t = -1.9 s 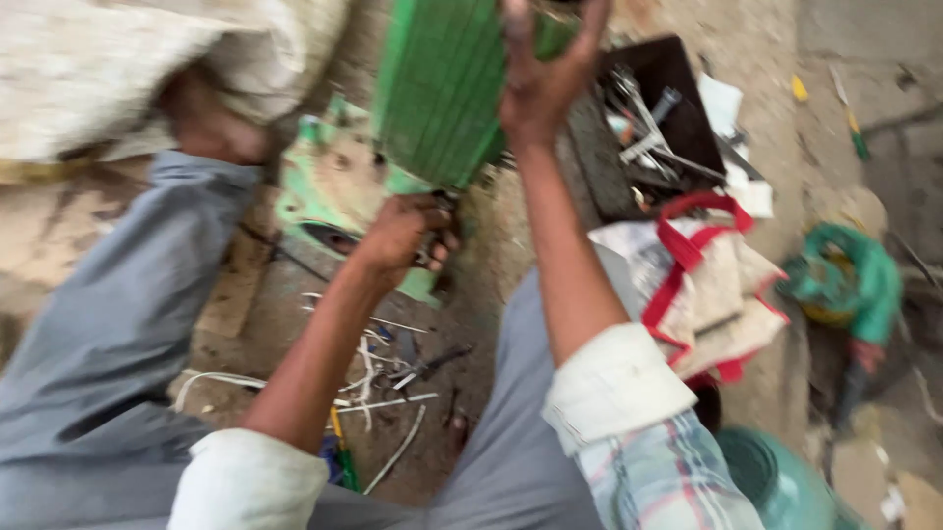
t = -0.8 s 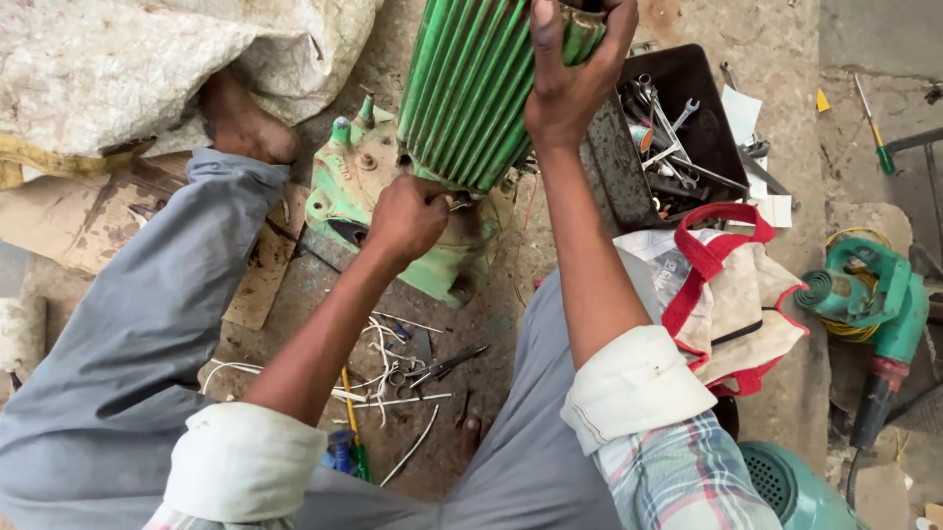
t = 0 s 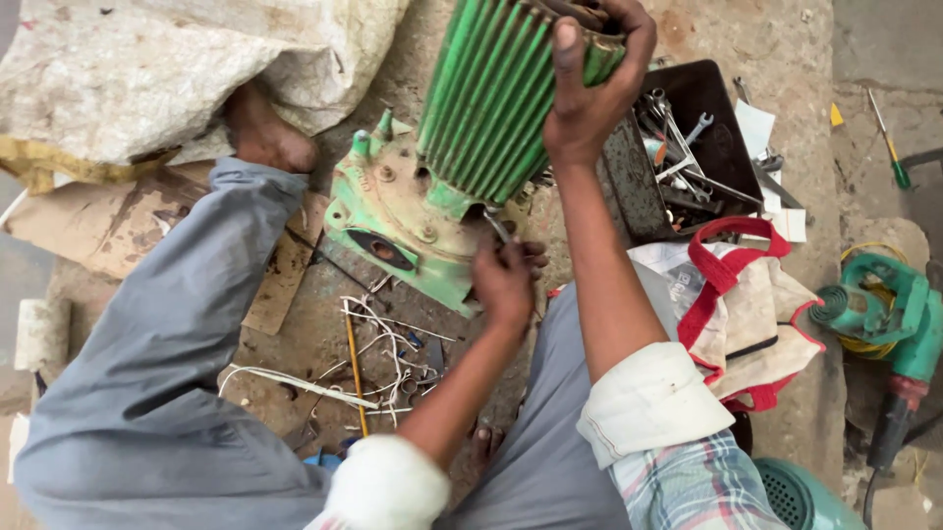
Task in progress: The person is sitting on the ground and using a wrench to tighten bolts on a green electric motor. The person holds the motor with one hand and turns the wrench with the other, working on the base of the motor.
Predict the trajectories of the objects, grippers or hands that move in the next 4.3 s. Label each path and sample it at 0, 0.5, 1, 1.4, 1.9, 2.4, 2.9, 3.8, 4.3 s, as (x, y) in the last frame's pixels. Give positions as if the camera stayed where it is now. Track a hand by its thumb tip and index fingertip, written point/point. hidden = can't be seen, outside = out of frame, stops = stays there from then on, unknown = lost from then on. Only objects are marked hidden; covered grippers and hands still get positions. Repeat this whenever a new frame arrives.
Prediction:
small silver wrench: (502, 236) (464, 242) (462, 213) (498, 234) (523, 307) (457, 216) (473, 253) (502, 252) (468, 217)
left hand: (514, 236)/(513, 227) (457, 243)/(461, 239) (466, 227)/(473, 232) (512, 245)/(508, 254) (523, 320)/(523, 325) (445, 212)/(446, 222) (485, 263)/(490, 275) (506, 259)/(511, 253) (448, 219)/(448, 232)

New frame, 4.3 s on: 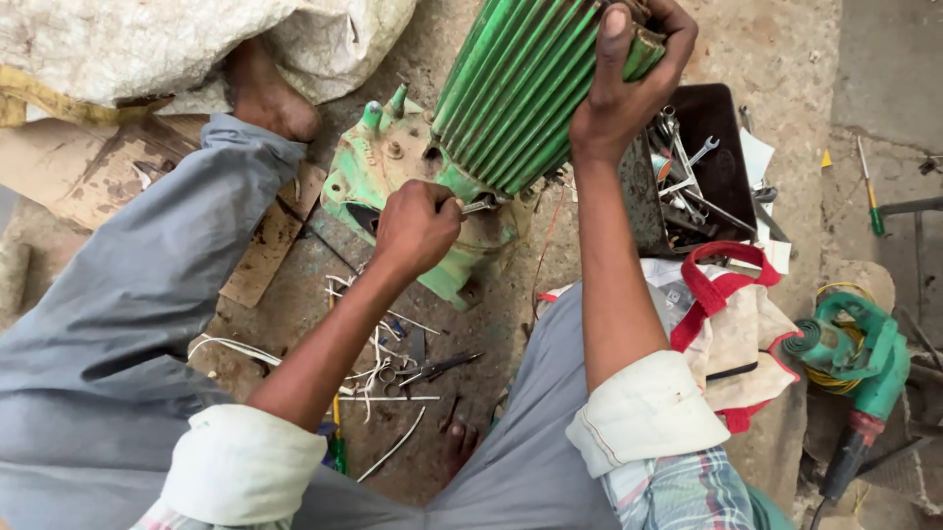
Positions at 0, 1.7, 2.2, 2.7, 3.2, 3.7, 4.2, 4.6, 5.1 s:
small silver wrench: (470, 209) hidden hidden hidden (477, 214) (473, 209) (481, 213) (546, 236) (467, 207)
left hand: (450, 209)/(448, 222) (247, 44)/(226, 51) (260, 30)/(237, 54) (485, 206)/(456, 204) (482, 226)/(480, 222) (465, 216)/(476, 203) (475, 216)/(489, 204) (538, 257)/(546, 231) (462, 213)/(467, 197)

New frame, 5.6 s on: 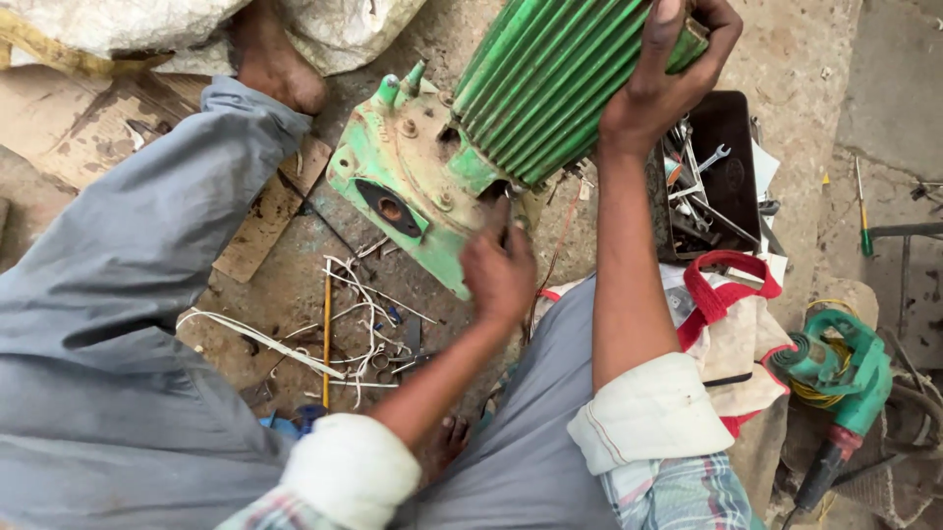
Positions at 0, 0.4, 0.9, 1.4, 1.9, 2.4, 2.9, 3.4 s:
small silver wrench: (504, 218) (520, 260) (480, 191) (514, 223) (482, 227) (474, 199) hidden hidden
left hand: (521, 231)/(505, 197) (508, 279)/(510, 266) (470, 183)/(474, 192) (523, 245)/(518, 228) (468, 256)/(467, 239) (466, 214)/(477, 225) (339, 16)/(361, 31) (340, 2)/(364, 18)
right hand: (668, 20)/(686, 3) (666, 19)/outside (659, 20)/(678, 2) (663, 20)/(681, 2) (649, 22)/(680, 7) (652, 23)/(676, 8) (608, 18)/(655, 11) (615, 7)/(658, 4)

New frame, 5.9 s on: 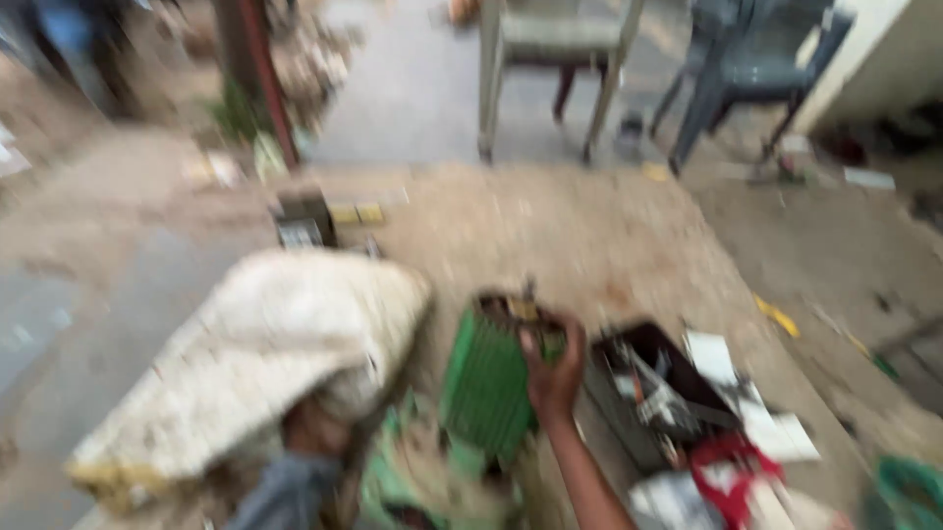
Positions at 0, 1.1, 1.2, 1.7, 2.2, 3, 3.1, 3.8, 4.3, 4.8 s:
small silver wrench: hidden (518, 484) (534, 479) (500, 500) (493, 466) (487, 481) (496, 472) (588, 504) (495, 468) (569, 490)
right hand: (526, 337)/(550, 321) (543, 326)/(559, 306) stops

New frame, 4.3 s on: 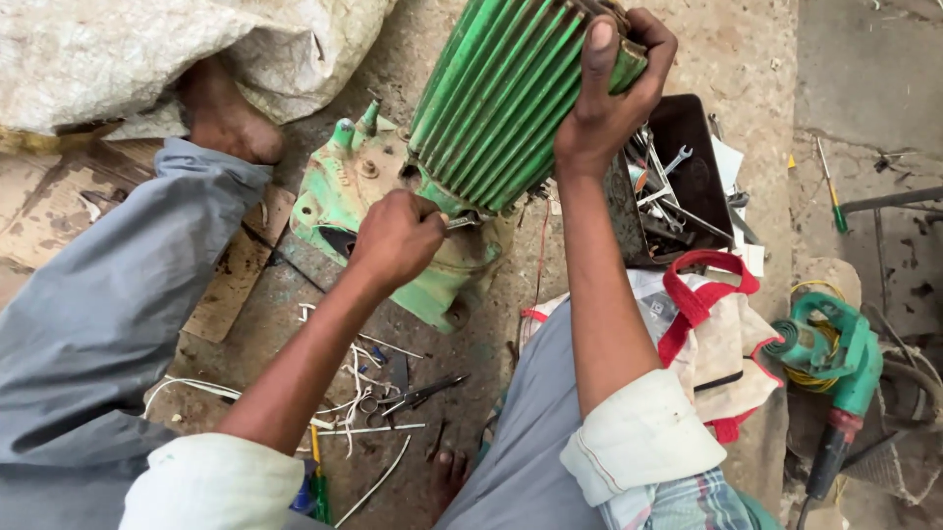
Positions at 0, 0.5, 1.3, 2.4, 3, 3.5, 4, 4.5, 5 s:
small silver wrench: (454, 224) (530, 265) (450, 221) (540, 277) (449, 223) (492, 245) (452, 234) (447, 221) (517, 268)
left hand: (433, 223)/(429, 242) (523, 283)/(522, 286) (437, 224)/(444, 238) (526, 290)/(525, 296) (432, 222)/(436, 239) (508, 258)/(510, 274) (434, 239)/(443, 247) (434, 227)/(441, 244) (522, 292)/(524, 312)

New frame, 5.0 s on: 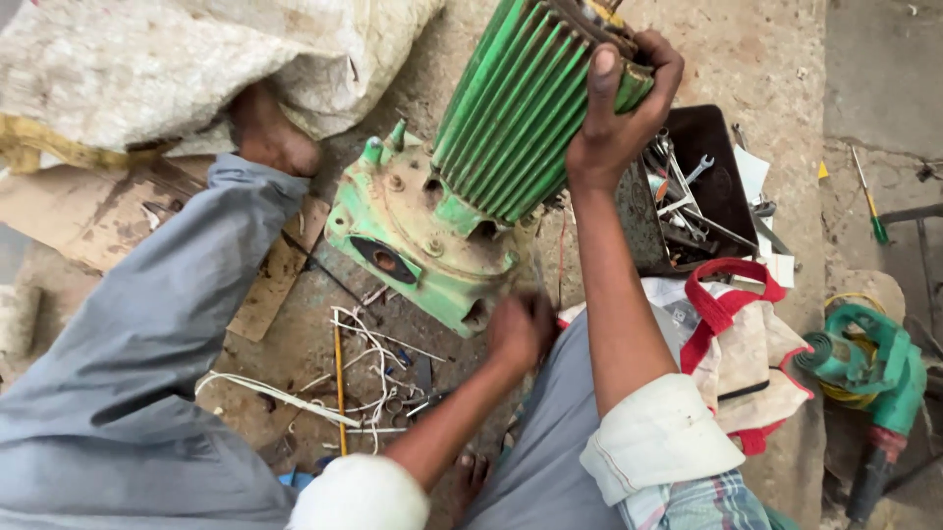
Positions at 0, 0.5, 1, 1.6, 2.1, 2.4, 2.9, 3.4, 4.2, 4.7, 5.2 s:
small silver wrench: (538, 277) (469, 243) (480, 256) (569, 275) (475, 244) (504, 257) (490, 254) (502, 288) (472, 242) (510, 290) (465, 253)
left hand: (542, 300)/(544, 319) (457, 246)/(455, 259) (473, 264)/(478, 262) (564, 296)/(562, 298) (465, 249)/(474, 260) (514, 267)/(521, 279) (493, 268)/(498, 278) (499, 301)/(497, 296) (466, 249)/(475, 266) (514, 316)/(514, 316) (450, 256)/(447, 280)

